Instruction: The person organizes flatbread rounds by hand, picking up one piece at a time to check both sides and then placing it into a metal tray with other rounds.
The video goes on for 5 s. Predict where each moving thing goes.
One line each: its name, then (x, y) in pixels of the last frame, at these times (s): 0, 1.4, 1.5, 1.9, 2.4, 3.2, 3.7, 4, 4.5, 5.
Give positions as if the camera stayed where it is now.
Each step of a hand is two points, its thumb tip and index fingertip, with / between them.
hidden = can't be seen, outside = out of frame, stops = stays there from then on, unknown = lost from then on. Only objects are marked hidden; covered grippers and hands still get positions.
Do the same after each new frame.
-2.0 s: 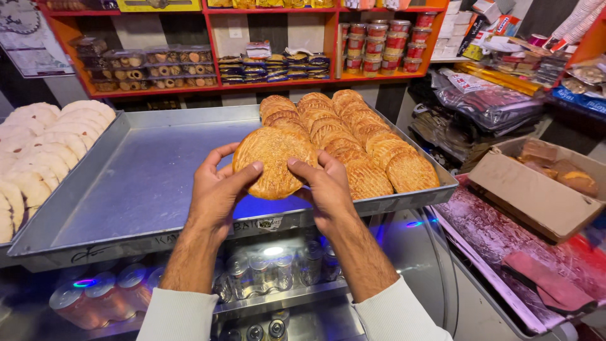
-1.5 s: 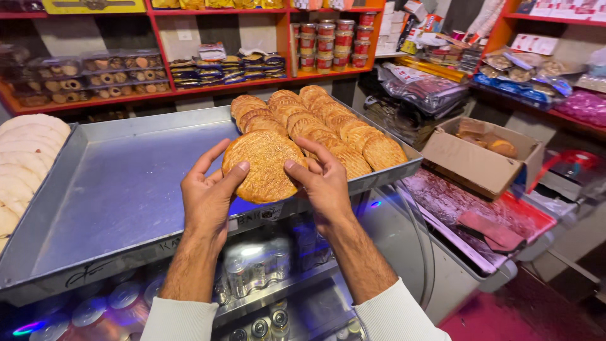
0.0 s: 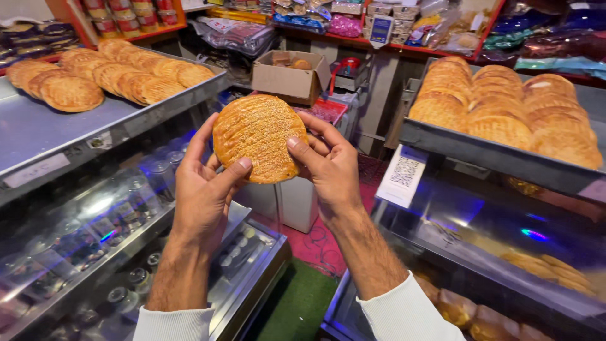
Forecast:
round sesame flatbread: (259, 138) (592, 173) (599, 162) outside outside outside outside outside (595, 139) (585, 144)
left hand: (251, 159)/(215, 115) (553, 145)/(536, 138) (556, 136)/(541, 132) (590, 149)/(577, 127) outside/(603, 87) (585, 112)/(578, 101) (563, 127)/(567, 116) (557, 129)/(562, 124) (556, 131)/(560, 124) (551, 135)/(550, 123)
right hand: (289, 141)/(300, 117) (600, 171)/(601, 161) outside outside outside outside outside outside (600, 171)/(597, 175) (582, 173)/(580, 178)

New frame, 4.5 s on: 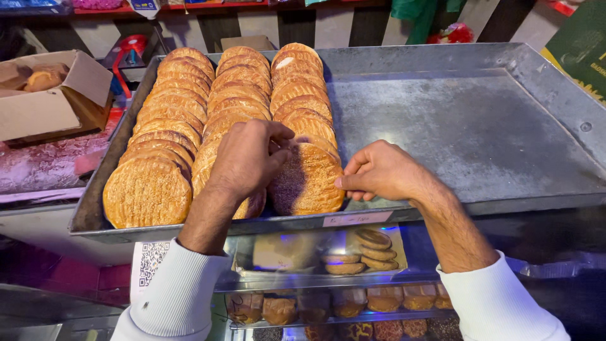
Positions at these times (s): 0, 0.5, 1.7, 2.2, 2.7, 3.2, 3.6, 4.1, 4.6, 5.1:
left hand: (288, 156)/(292, 141) (284, 165)/(283, 142) (277, 179)/(276, 169) (291, 211)/(271, 217) (305, 226)/(280, 228) (306, 230)/(282, 224) (298, 231)/(283, 223) (289, 232)/(285, 207) (267, 146)/(272, 111) (288, 131)/(284, 106)
right hand: (340, 188)/(343, 188) (332, 189)/(340, 180) (346, 171)/(353, 155) (343, 179)/(346, 162) (343, 180)/(344, 164) (346, 178)/(346, 164) (363, 165)/(350, 159) (356, 165)/(347, 153) (336, 97)/(340, 99) (327, 61)/(322, 87)

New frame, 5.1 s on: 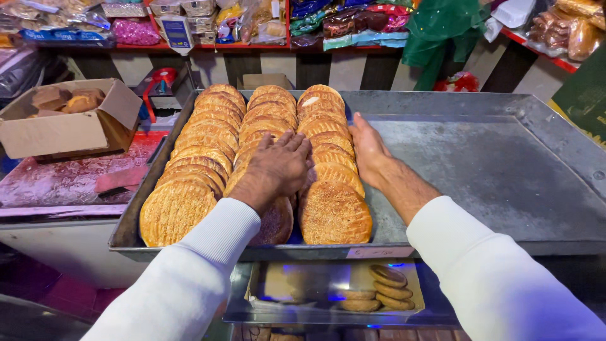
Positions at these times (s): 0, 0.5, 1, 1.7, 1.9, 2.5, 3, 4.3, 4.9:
left hand: (311, 163)/(307, 140) (319, 144)/(311, 123) (322, 142)/(311, 123) (325, 146)/(317, 139) (324, 151)/(313, 140) (320, 167)/(313, 156) (314, 171)/(306, 156) (294, 191)/(297, 188) (269, 211)/(263, 229)
right hand: (354, 103)/(344, 125) (360, 94)/(352, 113) (357, 85)/(346, 107) (379, 121)/(386, 137) (363, 120)/(358, 136) (373, 143)/(370, 157) (382, 166)/(367, 181) (392, 197)/(384, 208) (353, 201)/(358, 209)

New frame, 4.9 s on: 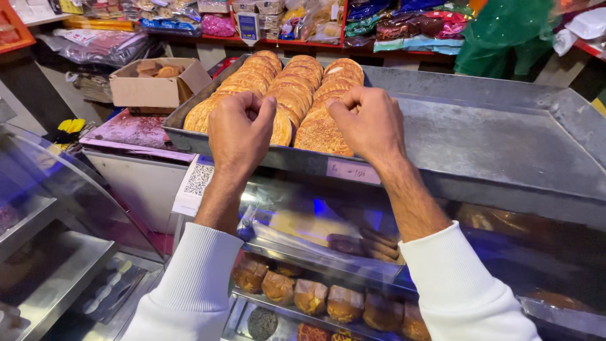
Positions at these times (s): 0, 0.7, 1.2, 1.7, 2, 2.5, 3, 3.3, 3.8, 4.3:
left hand: (271, 102)/(266, 119) (122, 150)/(134, 162) outside outside outside outside outside outside outside outside
right hand: (334, 107)/(339, 116) (218, 140)/(222, 154) (10, 198)/(21, 223) outside outside outside outside outside outside outside

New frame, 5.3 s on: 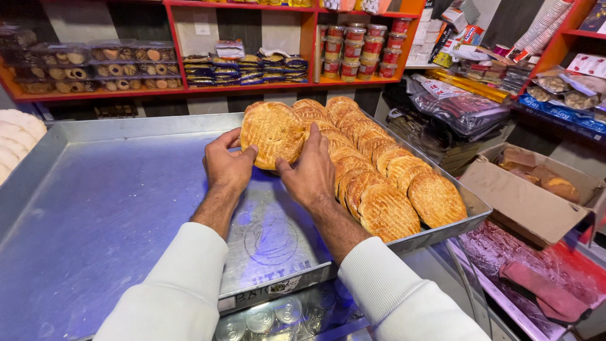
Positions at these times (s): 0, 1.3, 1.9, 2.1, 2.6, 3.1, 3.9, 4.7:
round sesame flatbread: (273, 135) (271, 147) (280, 149) (280, 151) (286, 146) (319, 184) outside outside
left hand: (255, 149)/(243, 131) (264, 150)/(240, 131) (265, 147)/(253, 135) (266, 147)/(253, 134) (269, 144)/(253, 130) (293, 182)/(270, 151) outside outside
right hand: (281, 159)/(315, 123) (286, 148)/(305, 134) (297, 140)/(305, 133) (301, 143)/(307, 137) (306, 140)/(313, 132) (354, 181)/(364, 162) outside outside

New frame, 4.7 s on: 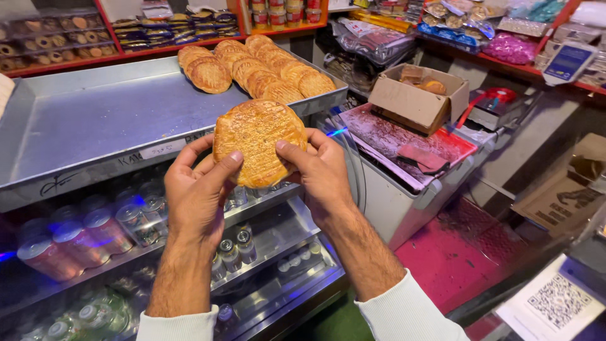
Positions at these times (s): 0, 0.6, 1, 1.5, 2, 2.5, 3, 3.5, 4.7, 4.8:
round sesame flatbread: (259, 143) (239, 173) (242, 214) (312, 238) (400, 297) outside outside hidden outside outside
left hand: (240, 153)/(220, 136) (221, 182)/(214, 164) (223, 205)/(224, 183) (290, 229)/(292, 207) (397, 267)/(393, 248) outside outside unknown
right hand: (276, 144)/(282, 136) (264, 171)/(281, 159) (267, 204)/(289, 184) (347, 237)/(368, 222) (434, 302)/(447, 280) outside outside unknown

